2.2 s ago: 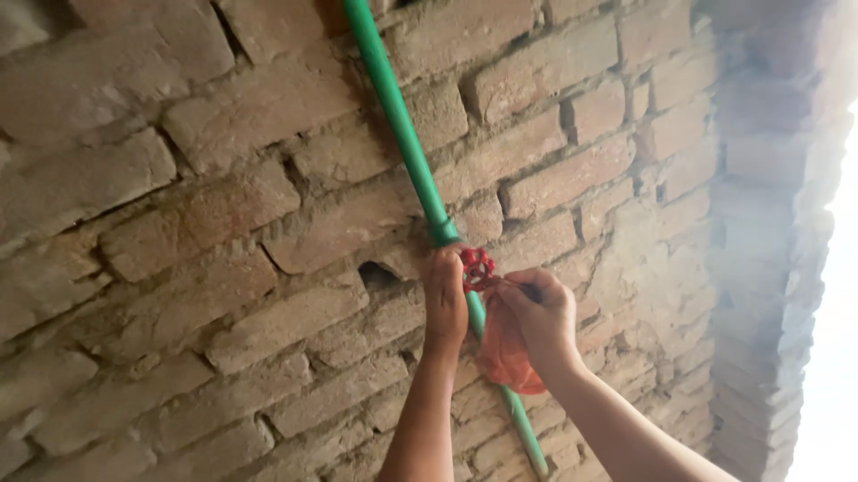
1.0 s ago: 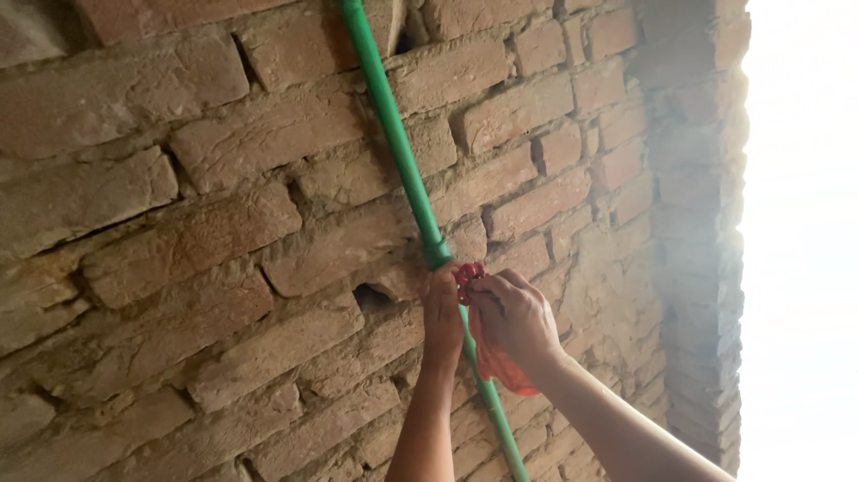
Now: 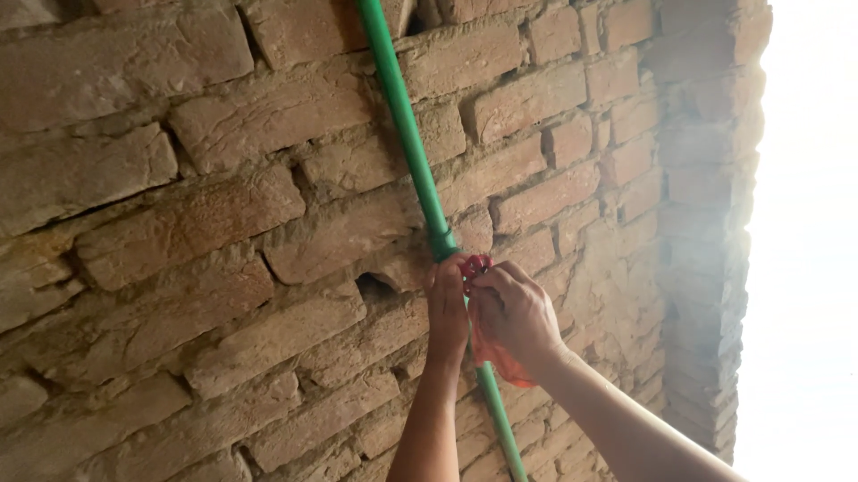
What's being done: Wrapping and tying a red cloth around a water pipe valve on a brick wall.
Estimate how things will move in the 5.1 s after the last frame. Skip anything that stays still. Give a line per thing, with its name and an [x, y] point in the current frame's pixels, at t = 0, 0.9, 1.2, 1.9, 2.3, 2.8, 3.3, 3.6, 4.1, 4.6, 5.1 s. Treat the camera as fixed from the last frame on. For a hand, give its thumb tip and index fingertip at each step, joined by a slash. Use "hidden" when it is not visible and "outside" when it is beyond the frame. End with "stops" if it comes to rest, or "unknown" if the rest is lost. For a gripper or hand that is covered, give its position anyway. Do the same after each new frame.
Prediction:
red cloth: [496, 353] [531, 384] [520, 357] [508, 333] [522, 359] [564, 356] [505, 371] [498, 363] [499, 373] [452, 356] [465, 356]
left hand: [452, 268]/[474, 265] [438, 290]/[452, 277] [434, 289]/[454, 280] [509, 352]/[465, 344] [496, 395]/[485, 401] [547, 350]/[518, 340] [459, 411]/[454, 419] [433, 372]/[425, 376] [442, 329]/[425, 335] [430, 344]/[417, 345] [442, 325]/[422, 338]
right hand: [482, 291]/[480, 282] [500, 321]/[499, 314] [503, 298]/[504, 296] [508, 289]/[493, 280] [527, 292]/[517, 283] [524, 308]/[509, 302] [518, 313]/[507, 307] [509, 334]/[498, 325] [475, 327]/[466, 305] [453, 347]/[443, 323] [454, 352]/[442, 321]

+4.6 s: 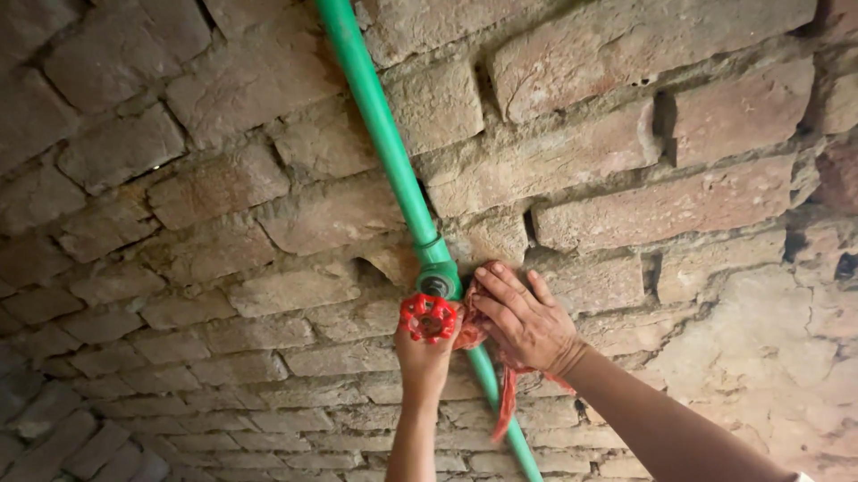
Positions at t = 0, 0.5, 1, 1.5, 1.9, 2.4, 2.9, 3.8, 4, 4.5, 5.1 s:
left hand: [456, 312]/[443, 306] [471, 298]/[443, 303] [455, 312]/[440, 303] [449, 320]/[435, 314] [468, 307]/[449, 323] [456, 312]/[465, 299] [449, 319]/[444, 328] [475, 301]/[449, 321] [466, 309]/[449, 326] [443, 322]/[441, 327] [443, 325]/[434, 319]

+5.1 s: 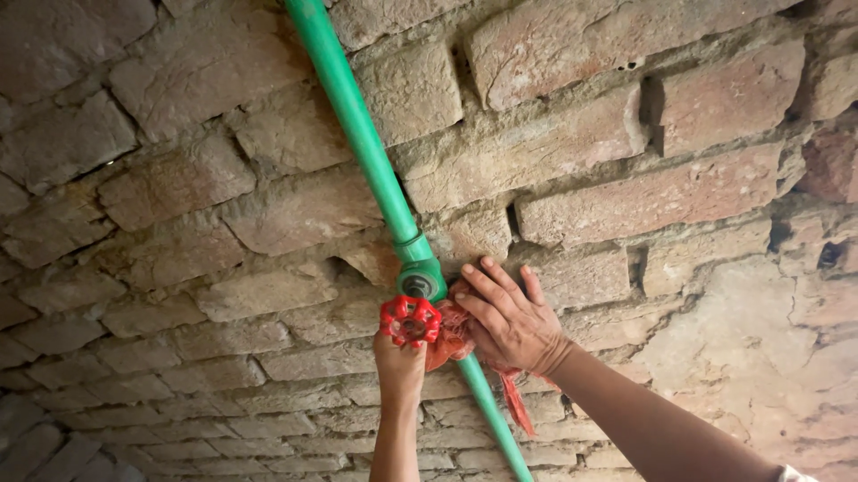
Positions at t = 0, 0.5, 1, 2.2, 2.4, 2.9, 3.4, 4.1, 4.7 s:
red cloth: [450, 337] [458, 343] [478, 353] [466, 346] [468, 346] [470, 347] [476, 355] [480, 360] [493, 386]
left hand: [424, 318]/[414, 312] [450, 306]/[426, 311] [460, 308]/[453, 330] [449, 311]/[443, 313] [453, 299]/[429, 322] [457, 307]/[434, 330] [462, 321]/[431, 333] [464, 316]/[443, 336] [456, 330]/[446, 327]
right hand: [473, 324]/[461, 293] [472, 325]/[460, 294] [471, 325]/[459, 293] [470, 333]/[461, 301] [472, 331]/[462, 299] [474, 328]/[464, 298] [475, 329]/[464, 300] [477, 330]/[460, 296] [490, 354]/[484, 337]

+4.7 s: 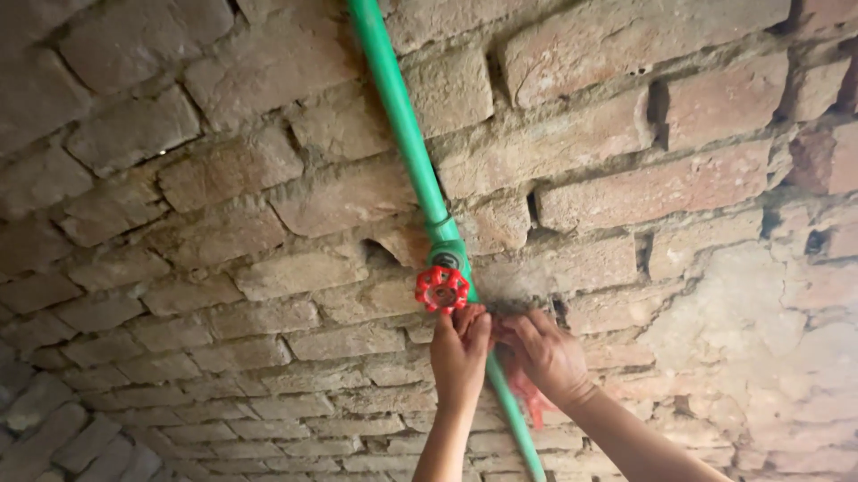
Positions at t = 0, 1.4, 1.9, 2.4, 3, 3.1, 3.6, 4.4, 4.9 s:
red cloth: [515, 368] [488, 354] [490, 372] [496, 383] [473, 345] [471, 344] [475, 355] [487, 375] [469, 360]
left hand: [482, 314]/[471, 312] [479, 326]/[468, 319] [481, 344]/[473, 338] [486, 350]/[477, 345] [462, 306]/[452, 299] [461, 307]/[452, 298] [466, 325]/[458, 324] [480, 349]/[471, 347] [460, 325]/[452, 323]
right hand: [511, 340]/[506, 323] [494, 345]/[490, 317] [492, 360]/[492, 335] [498, 359]/[494, 339] [478, 320]/[473, 299] [477, 320]/[471, 300] [483, 335]/[478, 319] [490, 357]/[486, 342] [468, 331]/[462, 318]

